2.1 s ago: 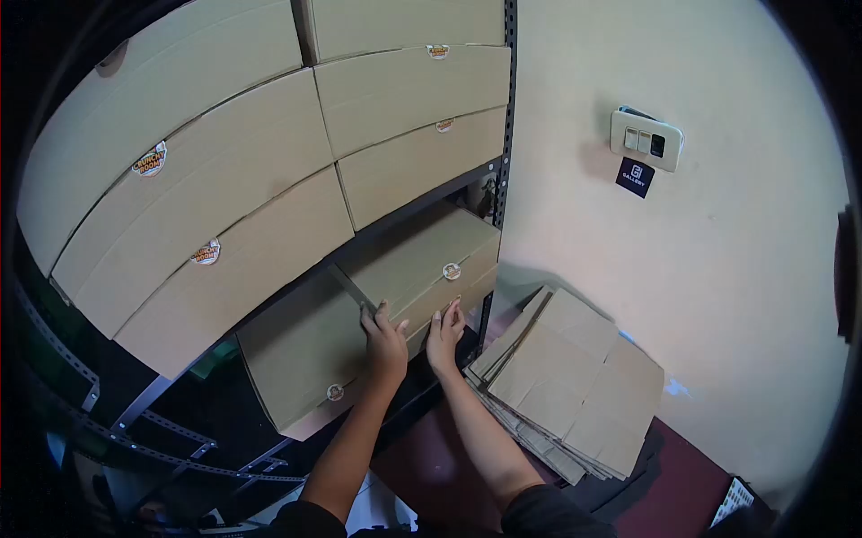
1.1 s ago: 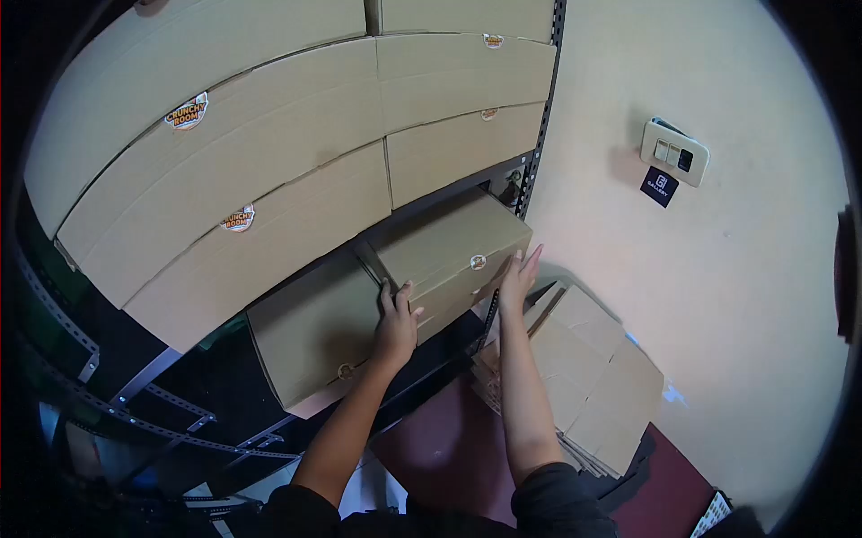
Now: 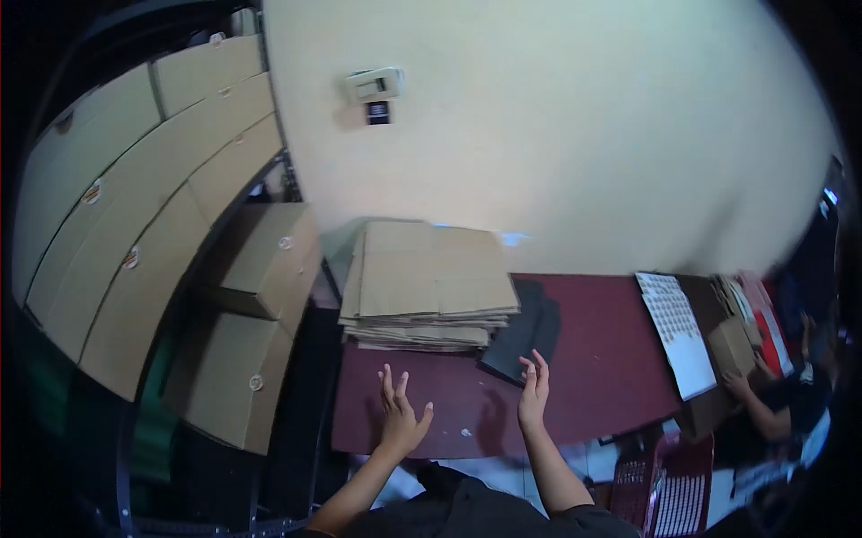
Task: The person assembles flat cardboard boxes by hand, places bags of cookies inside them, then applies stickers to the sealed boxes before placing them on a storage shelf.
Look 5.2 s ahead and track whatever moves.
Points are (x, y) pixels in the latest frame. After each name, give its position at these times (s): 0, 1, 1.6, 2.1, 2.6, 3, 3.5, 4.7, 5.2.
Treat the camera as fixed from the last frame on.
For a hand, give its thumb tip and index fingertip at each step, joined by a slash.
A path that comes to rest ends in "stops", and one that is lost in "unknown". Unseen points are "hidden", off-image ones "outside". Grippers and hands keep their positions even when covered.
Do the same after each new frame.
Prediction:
closed brown cardboard box with sticker: (731, 348) (731, 348) (708, 342) (706, 300) (677, 302) (655, 332) (692, 398) outside outside
left hand: (429, 406)/(403, 374) (647, 464)/(653, 433) (648, 411)/(649, 385) (666, 378)/(671, 366) (595, 348)/(584, 320) (576, 359)/(558, 345) (600, 411)/(592, 396) outside outside
right hand: (533, 367)/(534, 352) (687, 471)/(687, 464) (691, 408)/(691, 409) (689, 393)/(674, 398) (652, 400)/(648, 401) (622, 399)/(630, 390) (638, 456)/(642, 433) outside/(492, 489) (428, 466)/(414, 412)

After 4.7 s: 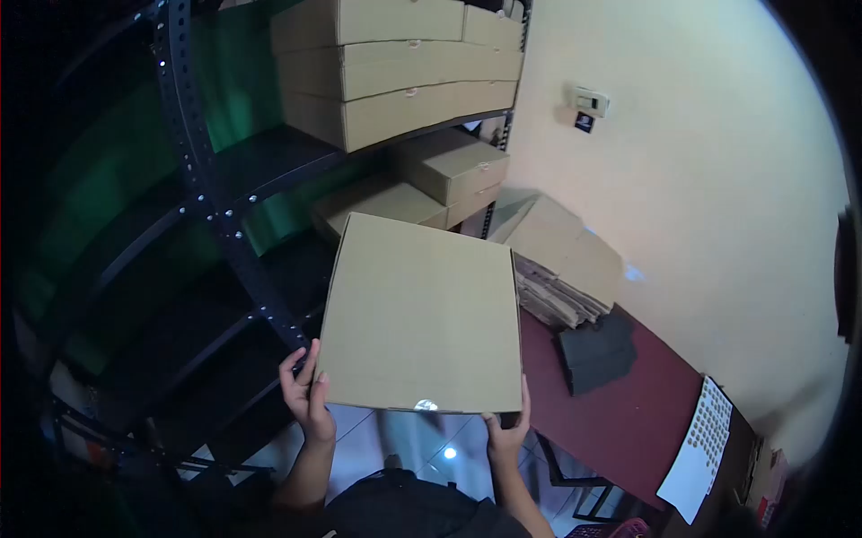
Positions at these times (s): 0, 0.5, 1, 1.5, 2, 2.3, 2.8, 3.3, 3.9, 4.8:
closed brown cardboard box with sticker: (423, 313) (370, 244) (376, 191) (389, 181) (389, 186) (386, 198) stops
left hand: (322, 379)/(301, 351) (351, 373)/(329, 347) (357, 263)/(349, 252) (357, 237)/(350, 225) (368, 239)/(330, 228) (363, 256)/(339, 251) (360, 252)/(339, 251) (359, 255)/(340, 255) (362, 244)/(340, 243) (364, 259)/(347, 254)
right hand: (478, 413)/(522, 376) (513, 291)/(521, 271) (444, 186)/(437, 182) (439, 214)/(456, 198) (418, 229)/(425, 234) (406, 234)/(409, 240) (408, 230)/(407, 234) (410, 231)/(408, 235) (407, 233)/(408, 239) (434, 207)/(438, 202)

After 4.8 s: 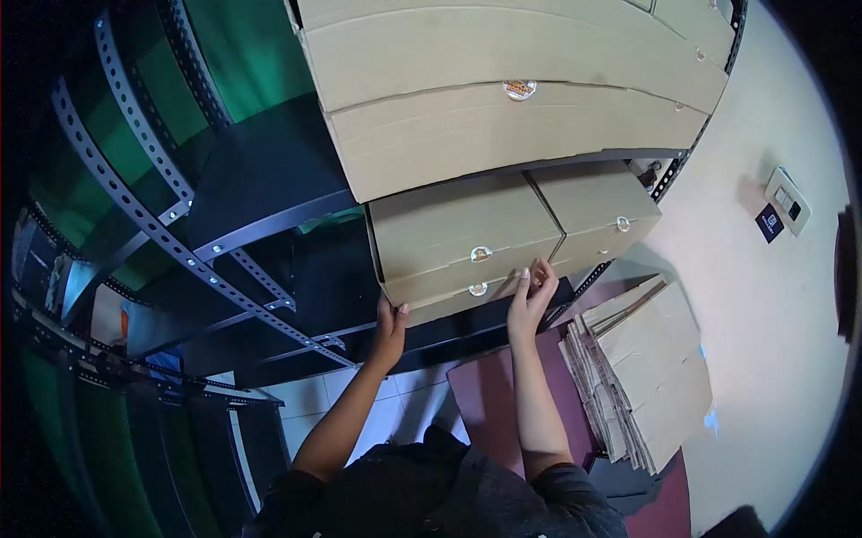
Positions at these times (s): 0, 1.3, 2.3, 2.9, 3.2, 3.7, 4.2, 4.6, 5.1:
foldable cardboard carton with flaps: (656, 364) (656, 364) (663, 368) (653, 405) (643, 449) (631, 501) outside outside outside
left hand: (405, 307)/(390, 286) (395, 300)/(390, 286) (564, 385)/(578, 355) (599, 378)/(606, 341) (564, 417)/(579, 395) (592, 432)/(600, 429) outside outside outside
right hand: (525, 272)/(536, 262) (514, 266)/(532, 243) (658, 441)/(682, 446) (625, 491)/(633, 490) (626, 534)/(636, 533) outside outside outside outside

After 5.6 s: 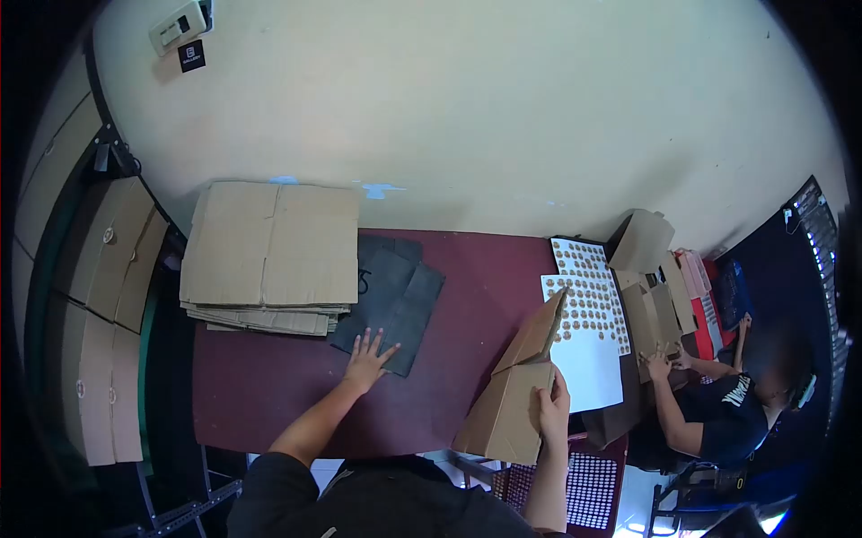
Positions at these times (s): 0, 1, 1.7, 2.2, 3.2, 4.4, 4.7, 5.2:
foldable cardboard carton with flaps: (517, 389) (514, 348) (505, 351) (499, 342) (490, 348) (489, 361) (480, 366) (497, 371)
pile of black paper bags: (388, 304) (394, 280) stops
left hand: (388, 373)/(400, 345) (476, 348)/(459, 316) (486, 378)/(482, 363) (426, 361)/(414, 342) (440, 340)/(420, 304) (455, 393)/(424, 357) (454, 403)/(466, 390) (444, 442)/(460, 392)
right hand: (538, 390)/(549, 365) (531, 354)/(526, 334) (535, 365)/(531, 352) (572, 359)/(585, 335) (543, 359)/(559, 324) (502, 284)/(500, 292) (493, 296)/(487, 294) (549, 359)/(556, 317)

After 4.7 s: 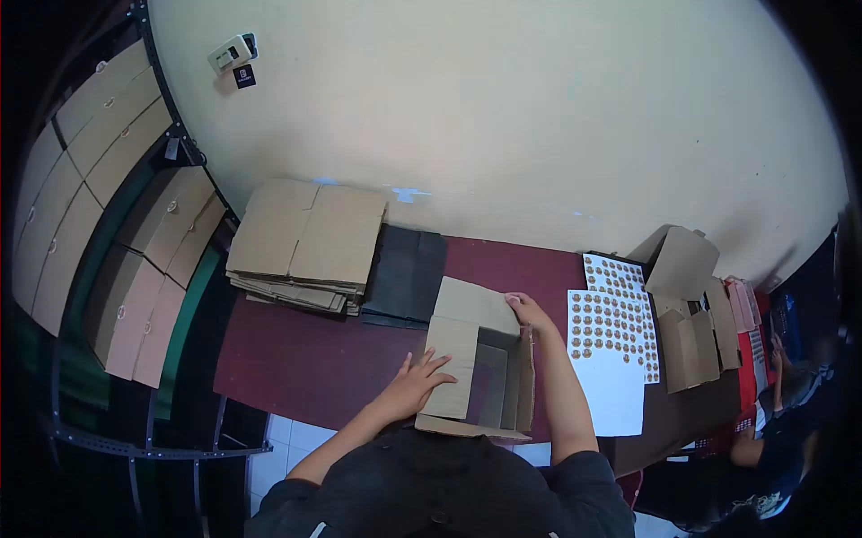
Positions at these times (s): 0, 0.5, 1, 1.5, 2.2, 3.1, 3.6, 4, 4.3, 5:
foldable cardboard carton with flaps: (477, 363) (480, 363) (474, 356) (461, 342) (447, 364) (445, 375) (441, 374) (457, 380) (450, 378) (447, 381)
left hand: (437, 389)/(452, 380) (416, 423)/(441, 377) (433, 386)/(415, 348) (419, 310)/(436, 301) (477, 363)/(484, 329) (474, 365)/(492, 347) (475, 350)/(487, 335) (478, 348)/(487, 337) (474, 366)/(486, 348) (478, 349)/(486, 339)
right hand: (503, 298)/(502, 298) (537, 359)/(552, 318) (517, 366)/(513, 346) (491, 387)/(526, 369) (498, 387)/(504, 377) (513, 349)/(519, 323) (487, 378)/(493, 333) (498, 389)/(496, 346) (494, 385)/(498, 349) (488, 395)/(490, 366)

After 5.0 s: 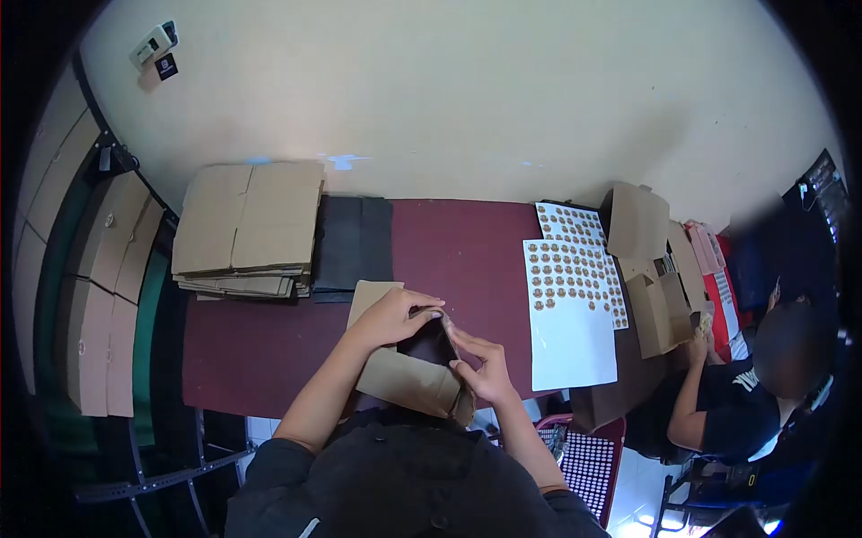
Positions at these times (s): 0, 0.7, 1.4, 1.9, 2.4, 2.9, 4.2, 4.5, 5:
foldable cardboard carton with flaps: (408, 354) (413, 347) (399, 345) (416, 294) (432, 345) (415, 334) (426, 314) (425, 310) (435, 340)
left hand: (435, 315)/(442, 303) (446, 334)/(453, 317) (365, 313)/(368, 302) (326, 316)/(353, 303) (383, 337)/(376, 303) (346, 321)/(337, 288) (381, 332)/(363, 305) (416, 367)/(417, 331) (413, 386)/(416, 385)
right hand: (453, 363)/(451, 332) (423, 349)/(425, 346) (440, 365)/(448, 353) (501, 312)/(483, 293) (481, 330)/(475, 311) (480, 339)/(491, 326) (425, 372)/(422, 347) (427, 367)/(429, 358) (444, 364)/(452, 370)

